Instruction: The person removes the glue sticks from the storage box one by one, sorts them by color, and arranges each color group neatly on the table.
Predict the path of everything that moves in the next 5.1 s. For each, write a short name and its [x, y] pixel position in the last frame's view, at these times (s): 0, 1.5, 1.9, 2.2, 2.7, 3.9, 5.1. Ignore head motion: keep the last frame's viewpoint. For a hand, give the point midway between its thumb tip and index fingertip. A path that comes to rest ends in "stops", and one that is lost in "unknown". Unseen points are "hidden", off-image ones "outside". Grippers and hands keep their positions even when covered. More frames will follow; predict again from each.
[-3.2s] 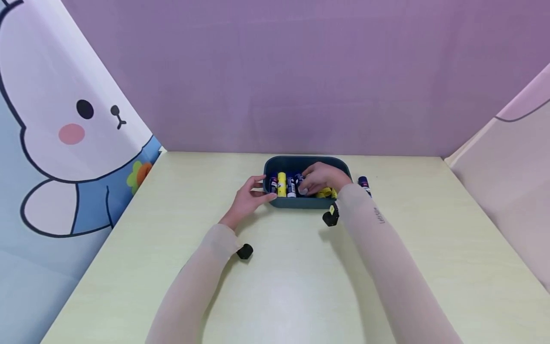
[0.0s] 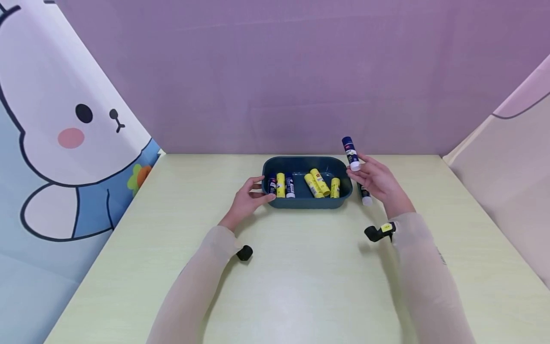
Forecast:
dark blue glue stick: [351, 154] [378, 181] [377, 186] [377, 187] [375, 189] stops
right hand: [357, 160] [386, 184] [385, 190] [385, 191] [386, 197] [378, 185] [337, 168]

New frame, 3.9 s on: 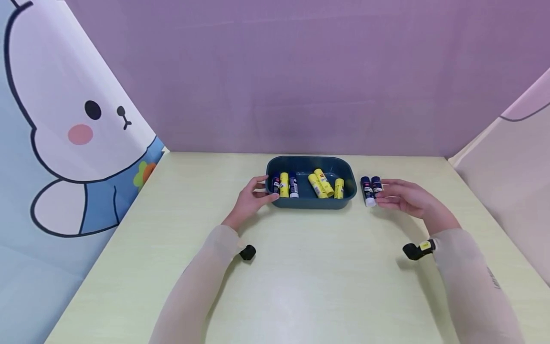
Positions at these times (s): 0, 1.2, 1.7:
right hand: [382, 186] [341, 168] [323, 165]

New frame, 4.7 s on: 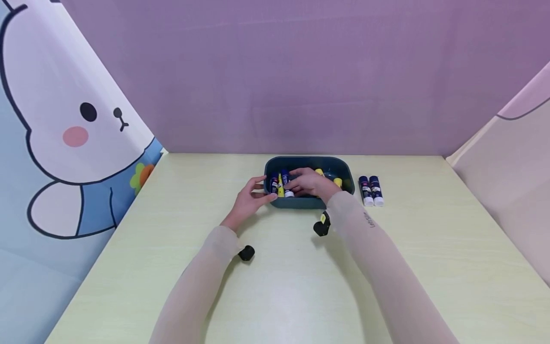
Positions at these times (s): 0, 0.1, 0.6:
right hand: [285, 180] [286, 179] [292, 170]

